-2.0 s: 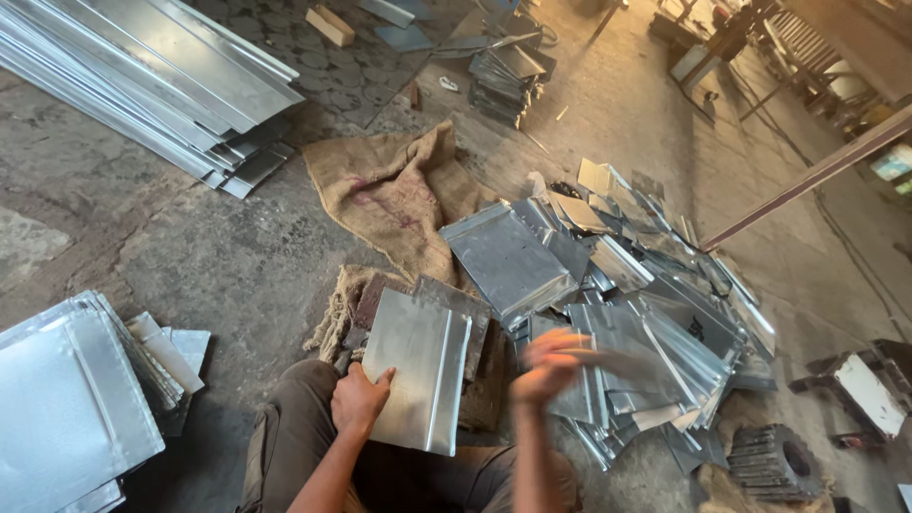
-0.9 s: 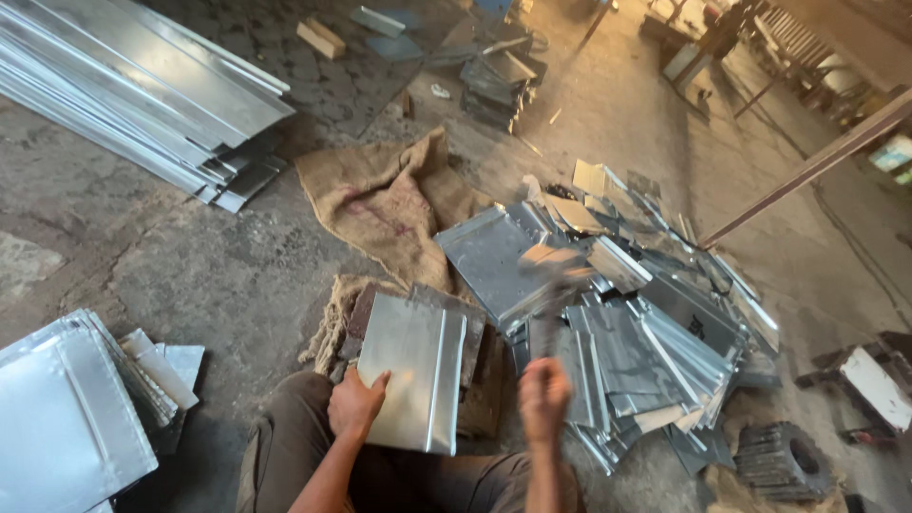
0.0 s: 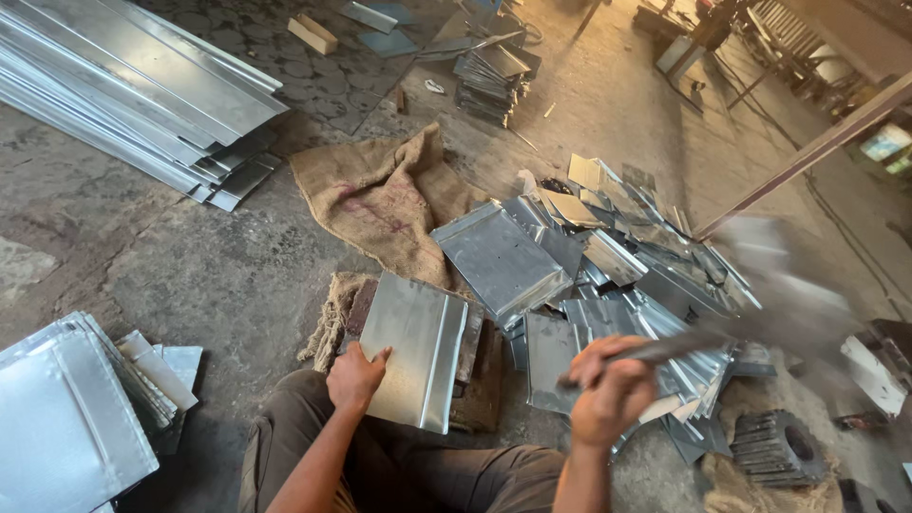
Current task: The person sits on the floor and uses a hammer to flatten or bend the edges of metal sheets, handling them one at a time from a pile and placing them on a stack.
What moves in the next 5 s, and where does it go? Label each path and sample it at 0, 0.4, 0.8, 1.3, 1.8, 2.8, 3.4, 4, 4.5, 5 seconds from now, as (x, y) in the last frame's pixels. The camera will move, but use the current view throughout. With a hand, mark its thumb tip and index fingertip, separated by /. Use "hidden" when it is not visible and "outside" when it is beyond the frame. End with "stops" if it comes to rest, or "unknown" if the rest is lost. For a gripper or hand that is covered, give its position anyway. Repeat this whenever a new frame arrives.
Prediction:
ribbed galvanized metal sheet: (410, 353) (410, 348) (409, 338) (406, 335) (405, 322) (407, 318) (408, 295) (405, 296) (406, 290) (401, 283)
hammer: (720, 336) (478, 362) (767, 372) (486, 333) (632, 396) (476, 357) (521, 333) (729, 444) (667, 341) (479, 344)
left hand: (389, 349)/(359, 355) (387, 347)/(358, 357) (386, 339)/(358, 350) (387, 335)/(359, 342) (386, 324)/(358, 335) (390, 315)/(362, 321) (390, 296)/(361, 305) (388, 298)/(360, 308) (387, 290)/(360, 302) (385, 285)/(358, 298)
right hand: (625, 370)/(600, 360) (480, 367)/(476, 383) (651, 382)/(625, 361) (485, 379)/(477, 393) (539, 379)/(529, 375) (471, 388)/(464, 397) (497, 364)/(486, 383) (604, 391)/(594, 380) (605, 393)/(585, 394) (480, 386)/(476, 402)

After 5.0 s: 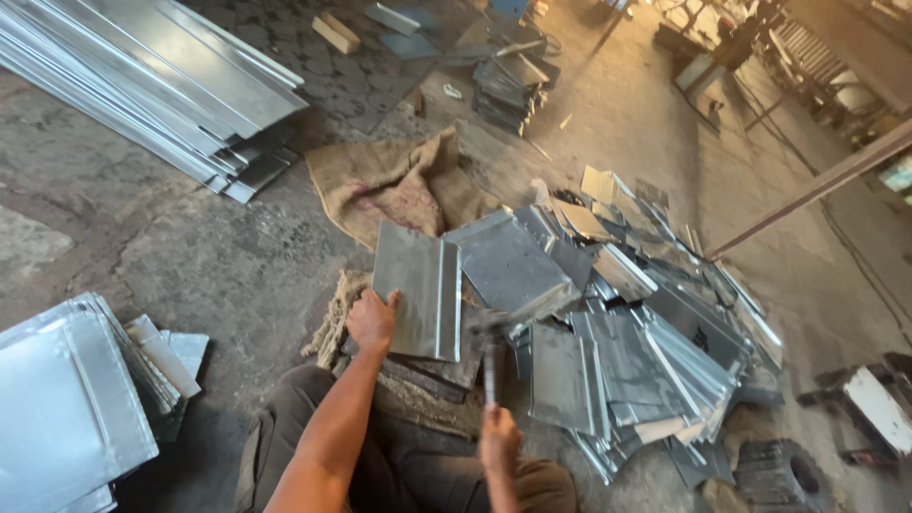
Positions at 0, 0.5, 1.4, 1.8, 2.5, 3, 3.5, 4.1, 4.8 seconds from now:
ribbed galvanized metal sheet: (416, 292) (417, 292) (414, 293) (412, 297) (408, 294) (406, 296) (415, 309) (411, 317) (413, 332)
hammer: (492, 356) (713, 484) (505, 366) (660, 358) (572, 340) (512, 353) (568, 340) (515, 357) (531, 343)
left hand: (399, 293)/(373, 305) (399, 295)/(373, 307) (395, 296)/(369, 309) (393, 300)/(367, 315) (389, 298)/(364, 314) (386, 302)/(363, 321) (394, 311)/(366, 324) (391, 321)/(364, 339) (392, 334)/(365, 350)
right hand: (491, 399)/(487, 414) (599, 413)/(601, 410) (485, 394)/(482, 396) (601, 397)/(600, 371) (532, 402)/(565, 372) (495, 415)/(515, 385) (537, 408)/(575, 378) (502, 413)/(523, 387) (503, 399)/(530, 376)

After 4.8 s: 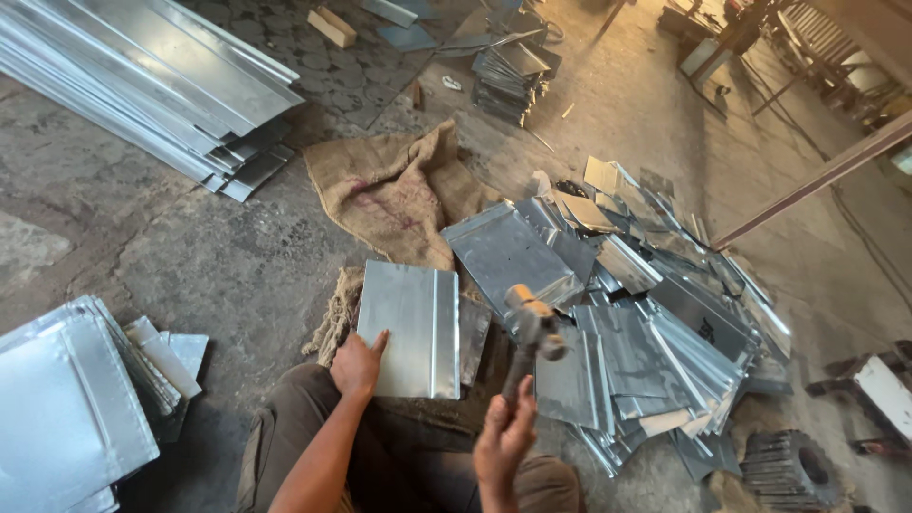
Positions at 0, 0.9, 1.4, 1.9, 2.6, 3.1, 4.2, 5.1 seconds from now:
ribbed galvanized metal sheet: (409, 331) (411, 346) (410, 355) (409, 359) (412, 372) (411, 384) stops
hammer: (527, 343) (507, 342) (482, 367) (503, 331) (481, 361) (527, 332) (537, 316) (480, 342)
left hand: (388, 333)/(361, 349) (390, 350)/(363, 366) (389, 360)/(359, 370) (391, 366)/(358, 369) (394, 379)/(361, 385) (391, 391)/(356, 399) stops
right hand: (499, 400)/(526, 376) (496, 403)/(521, 375) (481, 401)/(496, 383) (482, 390)/(505, 366) (481, 394)/(503, 370) (500, 381)/(526, 358) (509, 373)/(533, 348) (481, 376)/(493, 357)

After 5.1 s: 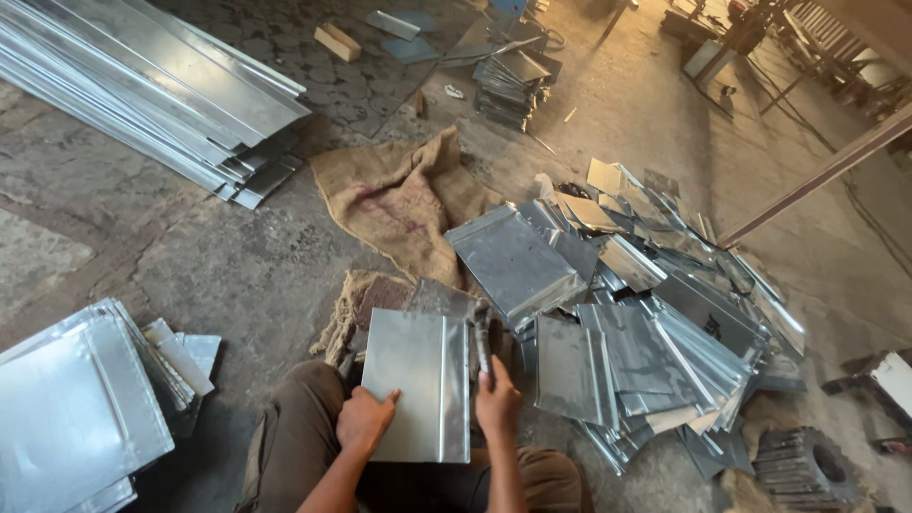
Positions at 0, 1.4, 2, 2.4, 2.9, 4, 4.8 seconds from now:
ribbed galvanized metal sheet: (416, 385) (417, 383) (420, 378) (420, 375) (420, 374) (421, 370) (419, 355)
hammer: (482, 335) (570, 335) (533, 326) (519, 322) (527, 324) (524, 337) (485, 347)
right hand: (484, 368)/(495, 349) (525, 355)/(525, 342) (508, 358)/(506, 358) (506, 370)/(524, 351) (513, 371)/(533, 349) (503, 380)/(522, 363) (487, 388)/(498, 367)

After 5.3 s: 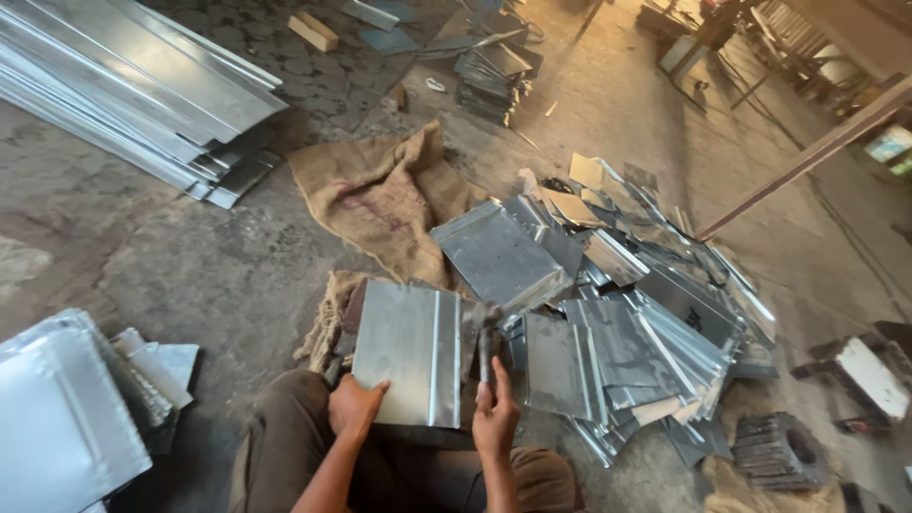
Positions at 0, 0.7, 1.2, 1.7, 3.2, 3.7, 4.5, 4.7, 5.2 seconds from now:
ribbed galvanized metal sheet: (408, 353) (410, 354) (512, 346) (404, 321) (419, 337) (422, 343) (417, 326) (415, 328) (413, 319)
hammer: (484, 336) (518, 327) hidden hidden (506, 344) (520, 340) (514, 328) (504, 343) (485, 345)
left hand: (387, 383)/(358, 383) (388, 383)/(359, 385) (398, 361)/(368, 357) (332, 350)/(292, 347) (398, 364)/(366, 364) (388, 373)/(345, 387) (387, 364)/(376, 365) (385, 357)/(370, 359) (383, 356)/(374, 359)
right hand: (484, 380)/(498, 357) (509, 381)/(528, 358) (438, 332)/(450, 308) (406, 324)/(418, 302) (488, 378)/(492, 369) (516, 392)/(508, 379) (497, 364)/(491, 366) (496, 375)/(494, 387) (484, 373)/(483, 389)

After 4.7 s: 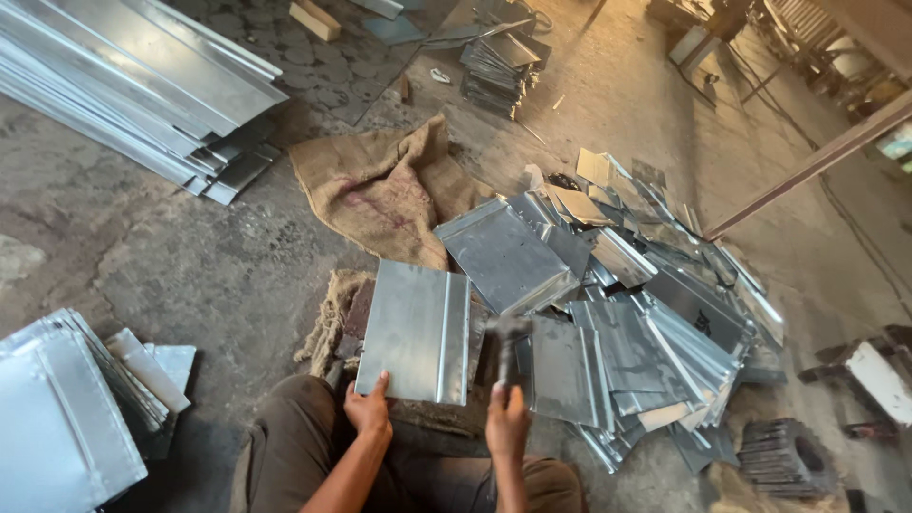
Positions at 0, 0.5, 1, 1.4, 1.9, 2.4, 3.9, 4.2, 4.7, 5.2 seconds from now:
ribbed galvanized metal sheet: (415, 332) (412, 322) (410, 319) (408, 318) (406, 306) (409, 307) (401, 310) stops
hammer: (507, 349) (487, 351) (589, 369) (490, 352) (470, 346) (485, 351) (531, 374) (499, 364) (477, 370) (501, 381)
left hand: (384, 363)/(368, 364) (381, 362)/(372, 365) (391, 368)/(389, 370) (388, 365)/(386, 366) (388, 356)/(387, 358) (393, 360)/(389, 358) (389, 358)/(382, 356) (388, 358)/(381, 356) (386, 360)/(379, 357) (383, 369)/(360, 375)
right hand: (499, 383)/(497, 395) (487, 379)/(485, 395) (554, 418)/(545, 413) (482, 385)/(488, 393) (476, 375)/(476, 385) (477, 382)/(479, 395) (502, 411)/(499, 411) (488, 411)/(486, 420) (474, 419)/(479, 424) (499, 410)/(498, 427)

